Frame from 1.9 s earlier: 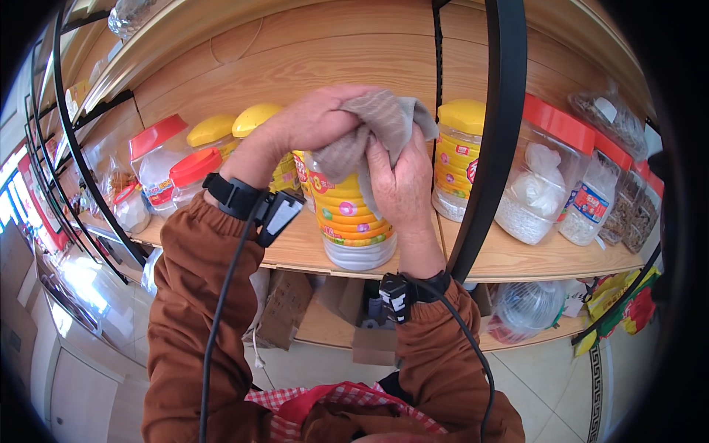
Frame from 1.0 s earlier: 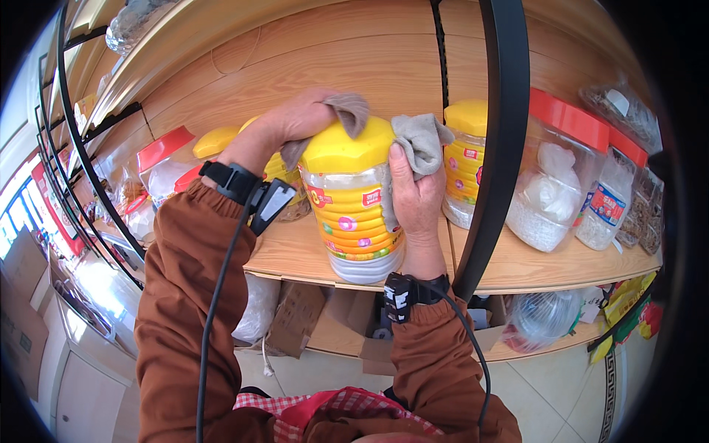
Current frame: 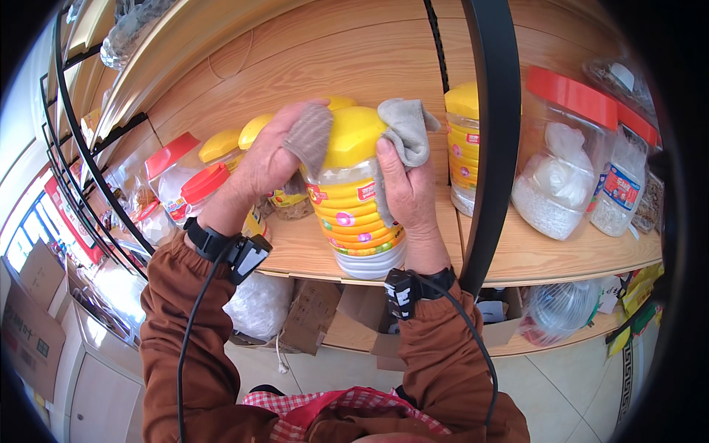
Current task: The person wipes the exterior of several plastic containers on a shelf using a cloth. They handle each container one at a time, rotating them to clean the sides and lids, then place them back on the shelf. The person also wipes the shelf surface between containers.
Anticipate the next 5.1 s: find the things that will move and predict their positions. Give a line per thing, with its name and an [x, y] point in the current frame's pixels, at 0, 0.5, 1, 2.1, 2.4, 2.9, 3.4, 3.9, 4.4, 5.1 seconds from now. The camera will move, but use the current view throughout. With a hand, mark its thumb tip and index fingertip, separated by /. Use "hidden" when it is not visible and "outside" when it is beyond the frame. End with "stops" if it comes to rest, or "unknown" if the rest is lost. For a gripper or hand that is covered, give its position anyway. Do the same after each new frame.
yellow-lidded plastic jar with yellow label: [354, 194] [349, 203] [353, 204] [349, 197] [356, 190] [345, 195] [360, 194] [376, 191] [382, 192] [338, 203]
brown striped cloth: [310, 137] [378, 111] [351, 145] [293, 150] [327, 234] [330, 195] [327, 247] [338, 255] [341, 256] [328, 270]
light gray cloth: [405, 133] [416, 135] [409, 133] [412, 140] [411, 219] [402, 159] [411, 227] [427, 223] [429, 241] [411, 189]
left hand: [322, 135]/[326, 102] [384, 116]/[392, 104] [356, 142]/[362, 108] [292, 139]/[295, 116] [342, 221]/[314, 190] [346, 183]/[290, 146] [354, 244]/[332, 198] [361, 241]/[336, 205] [362, 233]/[342, 195] [360, 256]/[300, 212]
right hand: [380, 144]/[387, 120] [389, 140]/[392, 113] [393, 140]/[393, 117] [397, 140]/[385, 127] [372, 232]/[386, 203] [352, 188]/[381, 152] [370, 244]/[406, 202] [435, 171]/[414, 168] [446, 177]/[418, 172] [387, 206]/[383, 182]

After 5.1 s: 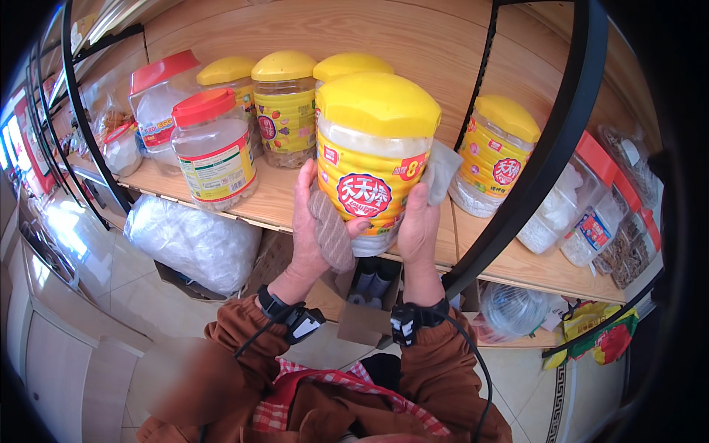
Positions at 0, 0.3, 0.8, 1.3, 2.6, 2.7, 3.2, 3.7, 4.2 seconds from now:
brown striped cloth: [331, 230] [330, 230] [328, 231] [257, 94] [351, 72] [346, 71] [300, 106] [445, 117] [356, 58]
light gray cloth: [440, 172] [425, 174] [416, 199] [489, 119] [435, 104] [431, 103] [433, 131] [416, 171] [443, 125]
left hand: [371, 223]/[310, 163] [365, 220]/[313, 163] [362, 218]/[313, 163] [298, 42]/[273, 27] [360, 65]/[371, 76] [348, 62]/[365, 75] [296, 86]/[308, 82] [434, 101]/[440, 98] [350, 62]/[362, 72]
right hand: [418, 180]/[409, 156] [384, 187]/[401, 159] [377, 204]/[400, 175] [449, 133]/[447, 111] [426, 102]/[416, 90] [427, 100]/[414, 87] [444, 109]/[406, 99] [439, 130]/[424, 106] [439, 126]/[413, 108]

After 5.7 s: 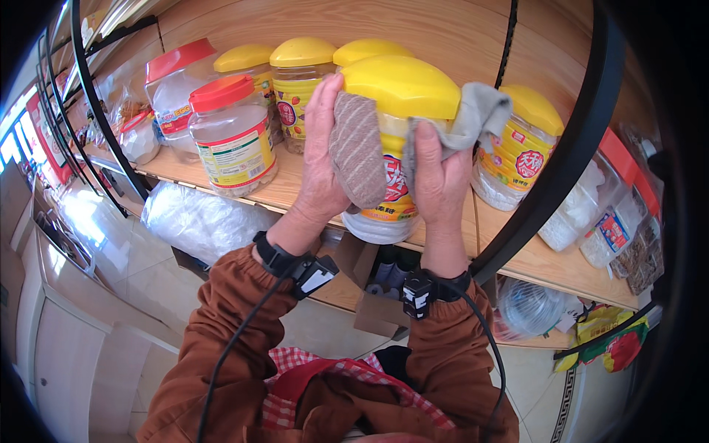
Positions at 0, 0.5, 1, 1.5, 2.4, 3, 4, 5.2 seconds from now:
yellow-lidded plastic jar with yellow label: [393, 153] [394, 152] [396, 151] [391, 151] [439, 128] [446, 121] [503, 158] [503, 158]
brown striped cloth: [357, 150] [322, 181] [321, 135] [330, 202] [399, 180] [405, 172] [482, 117] [498, 76]
light gray cloth: [471, 120] [433, 208] [445, 184] [439, 190] [467, 188] [466, 171] [562, 237] [541, 190]
left hand: [368, 146]/[332, 87] [329, 163]/[324, 136] [341, 116]/[357, 119] [379, 224]/[338, 148] [410, 196]/[393, 152] [419, 175]/[402, 158] [499, 102]/[505, 92] [529, 86]/[515, 85]
right hand: [417, 132]/[434, 107] [453, 164]/[428, 155] [454, 124]/[423, 118] [454, 134]/[425, 130] [433, 190]/[459, 172] [436, 179]/[456, 166] [573, 228]/[572, 216] [530, 187]/[532, 175]

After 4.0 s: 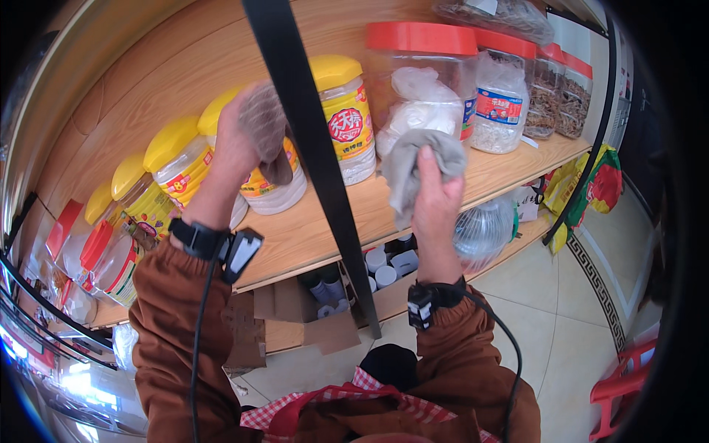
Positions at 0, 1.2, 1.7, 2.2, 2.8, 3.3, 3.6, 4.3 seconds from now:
yellow-lidded plastic jar with yellow label: [341, 122] [329, 122] [330, 134] [343, 141] [354, 140] [347, 144] stops
brown striped cloth: [266, 127] [277, 71] [268, 67] [288, 41] [297, 100] [297, 73] [255, 140] [320, 60]
light gray cloth: [419, 166] [379, 137] [385, 142] [398, 145] [418, 77] [351, 73] [385, 101] [351, 43]
left hand: [271, 103]/[274, 87] [309, 56]/[304, 63] [276, 70]/[274, 74] [305, 40]/[302, 21] [281, 106]/[293, 69] [285, 80]/[284, 76] [254, 95]/[258, 86] [329, 42]/[321, 56]
right hand: [424, 149]/[417, 138] [361, 146]/[361, 131] [371, 141]/[366, 126] [391, 137]/[385, 124] [402, 87]/[402, 65] [335, 53]/[333, 69] [374, 62]/[378, 82] [326, 43]/[326, 67]

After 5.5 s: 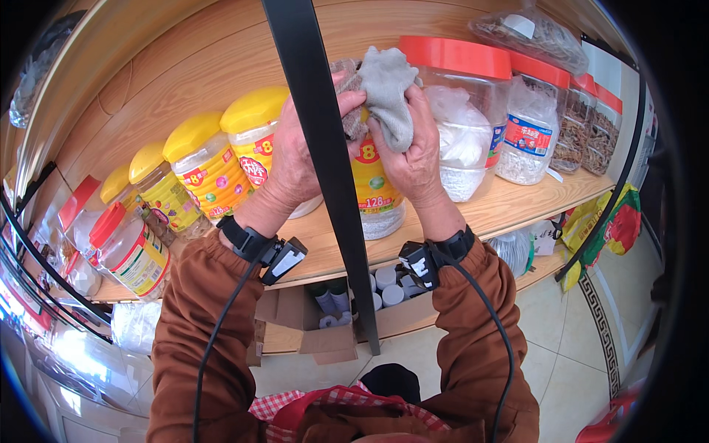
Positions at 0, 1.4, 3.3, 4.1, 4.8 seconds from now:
yellow-lidded plastic jar with yellow label: [372, 166] [370, 160] [363, 156] stops
brown striped cloth: [348, 100] [341, 60] hidden [314, 219] [313, 220]
light gray cloth: [388, 94] [380, 61] [415, 129] [405, 208] [382, 167]
left hand: [355, 140]/[361, 94] [357, 62]/[356, 69] [302, 115]/[324, 115] [332, 240]/[321, 216] [347, 219]/[353, 191]
right hand: [367, 123]/[372, 94] [363, 63]/[360, 64] [414, 113]/[395, 105] [383, 212]/[399, 203] [374, 198]/[374, 159]

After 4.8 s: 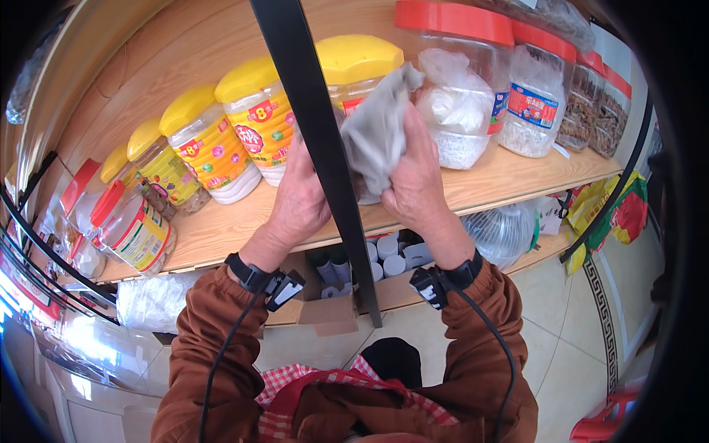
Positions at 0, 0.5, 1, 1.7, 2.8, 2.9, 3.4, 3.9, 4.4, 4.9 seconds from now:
brown striped cloth: [310, 186] [308, 186] [303, 172] [328, 208] [273, 120] [277, 107] [292, 165] [327, 25] [345, 27] [364, 29]
light gray cloth: [378, 131] [438, 132] [410, 156] [369, 187] [435, 95] [422, 81] [439, 141] [366, 22] [409, 45] [399, 50]
left hand: [343, 184]/[348, 155] [306, 180]/[308, 153] [347, 198]/[334, 186] [337, 219]/[342, 204] [306, 138]/[293, 116] [323, 133]/[310, 107] [307, 169]/[298, 148] [334, 18]/[343, 30] [307, 47]/[309, 52] [381, 31]/[381, 40]
right hand: [371, 162]/[369, 122] [419, 164]/[427, 137] [375, 181]/[394, 154] [364, 203]/[365, 197] [403, 122]/[415, 103] [383, 114]/[395, 99] [413, 139]/[422, 119] [344, 31]/[349, 32] [401, 48]/[398, 61] [361, 69]/[375, 51]

